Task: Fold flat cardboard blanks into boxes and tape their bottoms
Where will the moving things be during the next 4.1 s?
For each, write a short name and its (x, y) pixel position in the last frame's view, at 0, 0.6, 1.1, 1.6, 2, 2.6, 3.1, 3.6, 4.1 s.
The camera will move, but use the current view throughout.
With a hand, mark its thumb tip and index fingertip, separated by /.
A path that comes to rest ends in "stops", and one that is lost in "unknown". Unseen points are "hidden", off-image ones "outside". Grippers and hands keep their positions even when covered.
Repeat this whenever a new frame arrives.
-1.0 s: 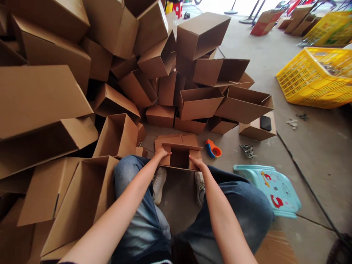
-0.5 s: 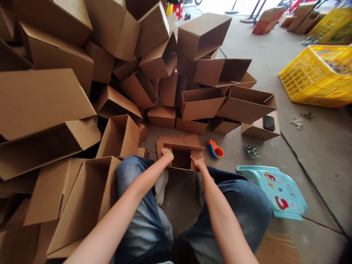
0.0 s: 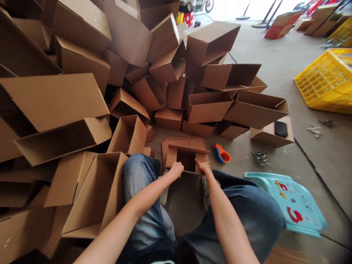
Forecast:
left hand: (181, 178)/(180, 171) (182, 171)/(180, 167) (183, 172)/(181, 168) (182, 172)/(179, 168) (182, 173)/(179, 169) (181, 171)/(180, 167) stops

